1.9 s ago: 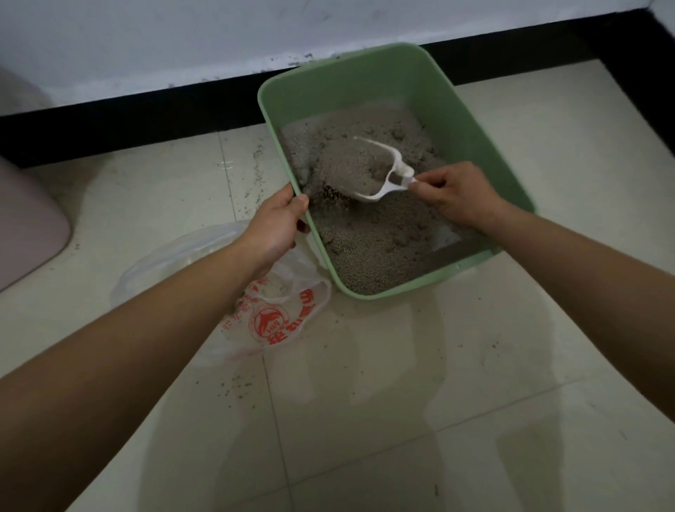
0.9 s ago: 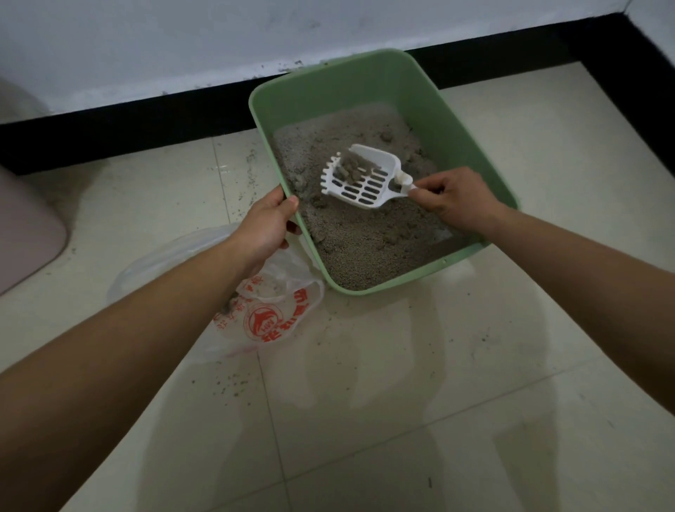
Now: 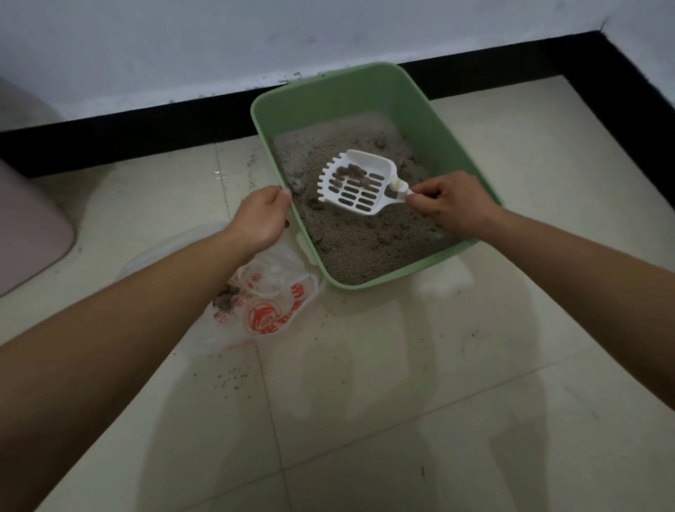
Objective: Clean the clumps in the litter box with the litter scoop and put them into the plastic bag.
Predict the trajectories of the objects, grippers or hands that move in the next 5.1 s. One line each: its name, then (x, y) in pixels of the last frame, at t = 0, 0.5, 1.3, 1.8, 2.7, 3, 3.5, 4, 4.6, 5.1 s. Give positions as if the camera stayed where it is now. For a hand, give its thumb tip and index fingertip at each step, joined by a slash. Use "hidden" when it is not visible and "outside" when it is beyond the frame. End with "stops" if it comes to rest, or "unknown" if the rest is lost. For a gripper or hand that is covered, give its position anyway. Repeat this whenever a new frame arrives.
white slotted litter scoop: (369, 185) (299, 236) (250, 246) (366, 192) (326, 179) (365, 163) (368, 192) (340, 193) (365, 172) (384, 185)
translucent plastic bag with red print: (237, 295) (237, 295) (223, 289) (230, 292) stops
left hand: (287, 186)/(293, 200) (212, 271)/(177, 239) (187, 293)/(169, 307) (276, 206)/(257, 190) (298, 203)/(304, 185) (296, 206)/(291, 183) (298, 204)/(293, 181) (297, 207)/(306, 187) (295, 205)/(300, 183) (297, 202)/(305, 188)
right hand: (405, 196)/(402, 200) (351, 233)/(348, 240) (296, 239)/(292, 226) (399, 192)/(398, 190) (350, 191)/(342, 193) (401, 181)/(403, 200) (404, 185)/(401, 197) (363, 175)/(370, 185) (413, 172)/(425, 196) (437, 174)/(449, 201)

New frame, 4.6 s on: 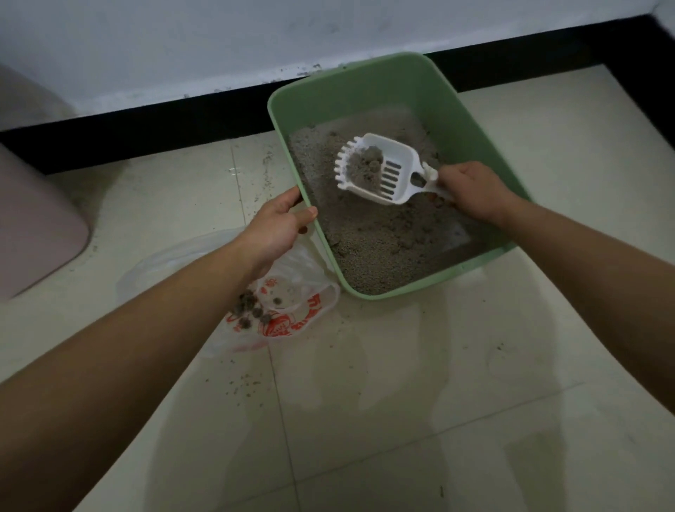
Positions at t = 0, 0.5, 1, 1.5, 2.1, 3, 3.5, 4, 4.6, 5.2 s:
white slotted litter scoop: (388, 172) (409, 186) (415, 174) (387, 197) (266, 290) (467, 209) (424, 231) (387, 234) (376, 227) (395, 190)
translucent plastic bag with red print: (243, 298) (243, 298) (243, 298) (243, 298) (228, 297) (226, 285) stops
left hand: (313, 207)/(319, 183) (315, 204)/(323, 189) (294, 206)/(295, 201) (241, 294)/(218, 270) (186, 331)/(202, 311) (333, 217)/(303, 219) (329, 223)/(299, 193) (328, 224)/(298, 196) stops
right hand: (440, 173)/(452, 199) (467, 175)/(480, 205) (478, 180)/(482, 211) (453, 201)/(455, 233) (309, 287)/(322, 285) (493, 193)/(523, 193) (446, 215)/(449, 219) (414, 213)/(426, 234) (389, 217)/(425, 226) (425, 183)/(448, 212)

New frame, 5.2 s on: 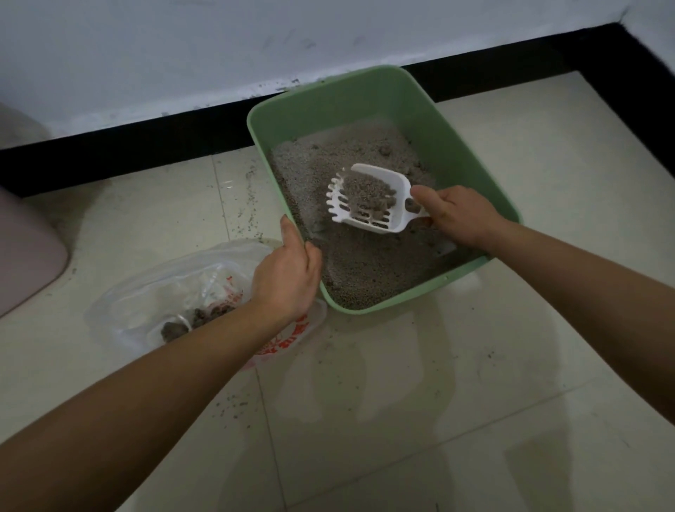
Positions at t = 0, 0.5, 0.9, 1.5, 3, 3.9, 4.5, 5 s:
white slotted litter scoop: (378, 202) (382, 200) (389, 206) (346, 208) (454, 175) (378, 214) (384, 195) (383, 190)
left hand: (307, 239)/(279, 215) (308, 239)/(278, 213) (310, 240)/(279, 211) (200, 246)/(195, 251) (316, 202)/(275, 183) (301, 213)/(271, 174) stops
right hand: (406, 194)/(432, 222) (411, 187)/(439, 224) (419, 191)/(442, 225) (380, 189)/(403, 235) (457, 173)/(507, 176) (380, 205)/(397, 222) (414, 192)/(422, 214) (414, 183)/(418, 213)

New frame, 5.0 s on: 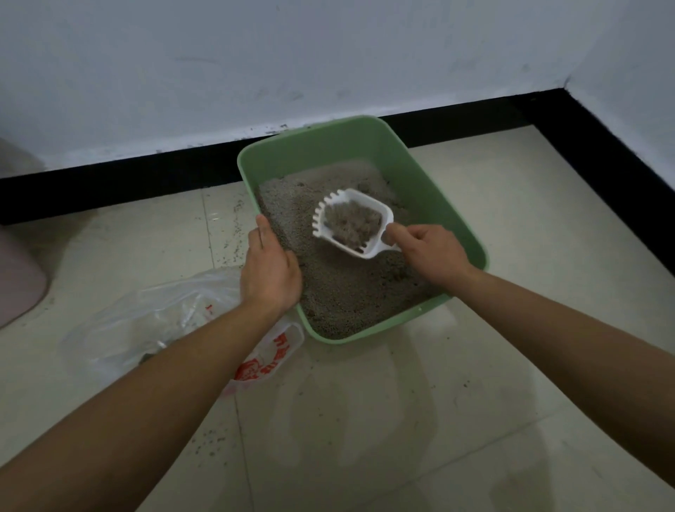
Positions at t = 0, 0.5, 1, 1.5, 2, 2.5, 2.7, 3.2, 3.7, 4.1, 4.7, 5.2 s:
white slotted litter scoop: (362, 226) (359, 228) (359, 228) (357, 227) (235, 273) (206, 318) (221, 281) (436, 250) (442, 256) (404, 263) (343, 266) (353, 231)
translucent plastic bag with red print: (185, 331) (185, 331) (185, 331) (185, 331) (190, 349) (179, 353) (190, 348) (192, 341) stops
left hand: (287, 246)/(258, 211) (286, 246)/(257, 209) (284, 247)/(257, 208) (210, 247)/(210, 239) (140, 295)/(138, 274) (147, 283)/(135, 279) (150, 278)/(142, 267) (273, 247)/(254, 241) (291, 257)/(261, 228) (291, 257)/(263, 226) (287, 258)/(265, 231) (288, 260)/(268, 236)
right hand: (390, 221)/(394, 247) (384, 228)/(393, 253) (387, 222)/(394, 248) (384, 224)/(399, 257) (258, 270)/(289, 304) (239, 342)/(256, 295) (242, 305)/(272, 267) (433, 248)/(478, 238) (428, 244)/(481, 230) (402, 244)/(449, 243) (342, 245)/(354, 257) (376, 229)/(378, 244)

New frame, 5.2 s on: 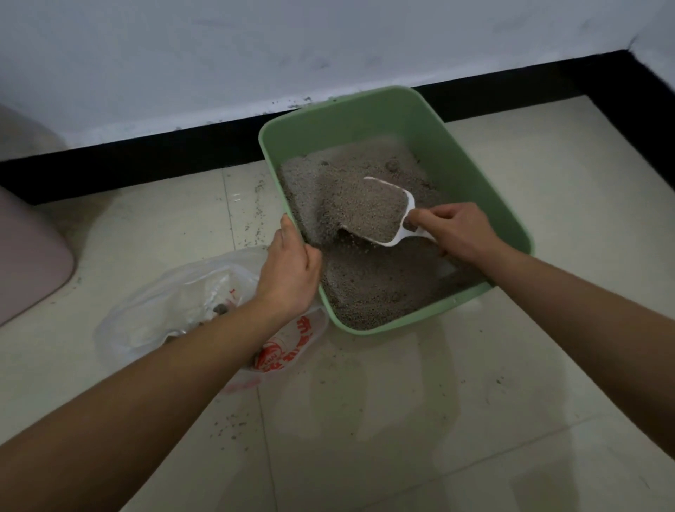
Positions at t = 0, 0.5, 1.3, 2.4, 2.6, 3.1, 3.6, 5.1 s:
white slotted litter scoop: (382, 213) (391, 203) (381, 206) (369, 230) (360, 225) (346, 255) (238, 315) (350, 238)
translucent plastic bag with red print: (209, 319) (209, 319) (209, 319) (209, 319) (209, 319) (209, 319) (200, 335) (224, 330)
left hand: (312, 244)/(290, 218) (311, 243)/(296, 220) (311, 243)/(296, 222) (264, 219)/(264, 215) (240, 229)/(232, 224) (163, 289)/(157, 242) (158, 274)/(157, 267) (299, 216)/(295, 237)
right hand: (408, 211)/(409, 228) (422, 203)/(421, 220) (412, 205)/(410, 226) (394, 220)/(405, 247) (380, 224)/(395, 256) (373, 253)/(383, 283) (247, 338)/(280, 297) (345, 218)/(388, 232)

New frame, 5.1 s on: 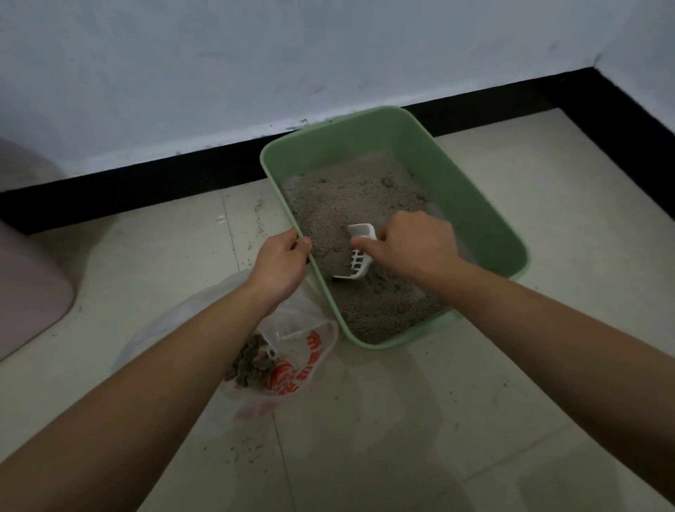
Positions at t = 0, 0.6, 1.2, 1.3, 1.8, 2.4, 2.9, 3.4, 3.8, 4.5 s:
white slotted litter scoop: (356, 253) (361, 261) (447, 256) (440, 262) (373, 277) (367, 223) (384, 207) (391, 218) (393, 238) (403, 253)
left hand: (307, 235)/(304, 256) (302, 239)/(304, 259) (302, 238)/(302, 259) (303, 237)/(303, 257) (302, 235)/(304, 255) (299, 234)/(304, 252) (303, 239)/(305, 252) (323, 272)/(293, 231) stops
right hand: (352, 235)/(392, 246) (378, 245)/(388, 259) (446, 243)/(485, 230) (440, 247)/(468, 249) (379, 253)/(407, 288) (393, 215)/(395, 246) (416, 204)/(410, 235) (422, 220)/(416, 252) (423, 234)/(428, 266) (419, 255)/(442, 283)

